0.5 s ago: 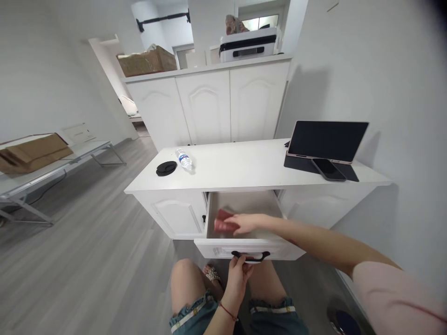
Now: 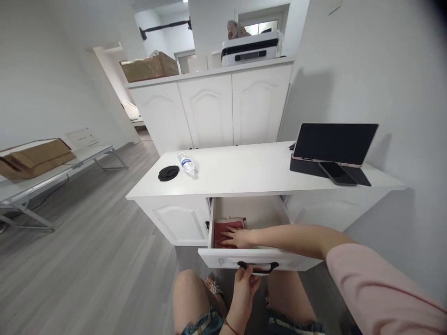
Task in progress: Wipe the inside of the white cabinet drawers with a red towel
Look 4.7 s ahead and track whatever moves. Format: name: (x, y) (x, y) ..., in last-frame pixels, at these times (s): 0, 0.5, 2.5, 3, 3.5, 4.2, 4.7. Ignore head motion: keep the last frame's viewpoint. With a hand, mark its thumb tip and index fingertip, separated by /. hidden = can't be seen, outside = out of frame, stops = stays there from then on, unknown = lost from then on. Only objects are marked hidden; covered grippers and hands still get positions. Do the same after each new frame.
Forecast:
red towel: (228, 218) (226, 209) (258, 245) hidden hidden (273, 223) (223, 250)
left hand: (252, 265)/(250, 269) (251, 265)/(247, 272) (252, 265)/(250, 274) (251, 264)/(248, 275) (252, 265)/(250, 273) (252, 265)/(249, 274) (248, 249)/(248, 246)

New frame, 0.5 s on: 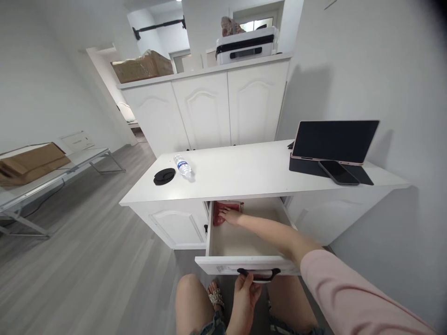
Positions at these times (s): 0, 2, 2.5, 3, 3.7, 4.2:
red towel: (225, 212) (260, 249) hidden hidden (274, 229) (222, 258)
left hand: (252, 273)/(249, 280) (254, 273)/(251, 282) (253, 272)/(250, 283) (253, 273)/(251, 282) (253, 273)/(250, 282) (249, 256)/(249, 253)
right hand: (226, 219)/(218, 216) (261, 267)/(253, 266) unknown

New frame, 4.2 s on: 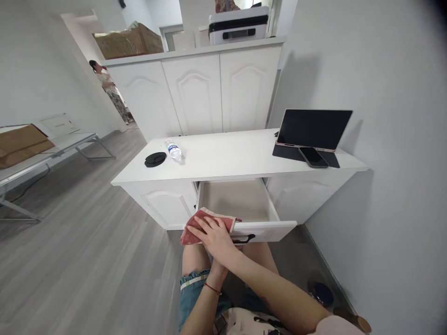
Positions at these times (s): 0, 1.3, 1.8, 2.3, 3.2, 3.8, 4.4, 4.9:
red towel: (206, 226) (274, 236) (263, 242) (237, 247) (216, 236) (285, 236) (293, 237) (282, 240)
white drawer with black handle: (239, 233) (237, 234) (238, 234) (238, 231) (238, 231) (237, 231) (235, 216) (233, 203)
left hand: (229, 225)/(229, 222) (233, 239)/(230, 246) (234, 238)/(229, 244) (227, 253)/(225, 247) (227, 258)/(224, 248) (236, 237)/(233, 238) (234, 222)/(231, 224) (231, 207)/(229, 208)
right hand: (199, 238)/(189, 227) (272, 245)/(264, 237) (258, 244)/(262, 238) (235, 243)/(235, 236) (231, 232)/(228, 226) (292, 233)/(291, 227) (296, 230)/(297, 226) (289, 236)/(288, 235)

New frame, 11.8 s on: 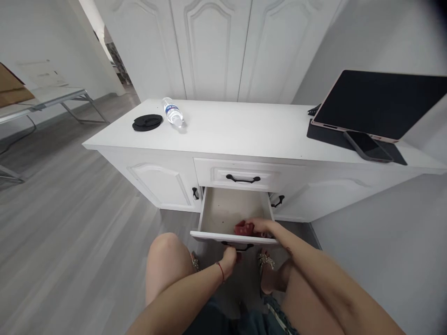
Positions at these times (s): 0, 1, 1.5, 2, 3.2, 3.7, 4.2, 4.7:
red towel: (246, 229) (235, 215) (213, 213) (238, 216) hidden (232, 228) (235, 224) (238, 218)
white drawer with black handle: (236, 241) (238, 226) (240, 218) (237, 216) (235, 215) (237, 215) (237, 215) hidden
right hand: (256, 232)/(247, 230) (246, 225)/(233, 218) (214, 226)/(203, 220) (238, 227)/(230, 220) unknown

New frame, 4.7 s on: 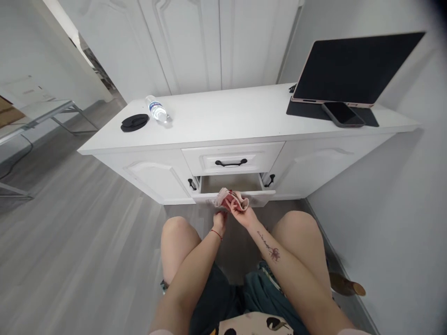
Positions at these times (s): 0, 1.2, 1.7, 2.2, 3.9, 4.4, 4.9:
red towel: (233, 200) (265, 208) (253, 221) (251, 219) (251, 212) stops
right hand: (238, 199)/(233, 195) (270, 205)/(265, 201) (257, 218)/(252, 214) (256, 215)/(250, 211) (254, 202)/(250, 205) (252, 200)/(249, 204) (249, 201)/(247, 204)

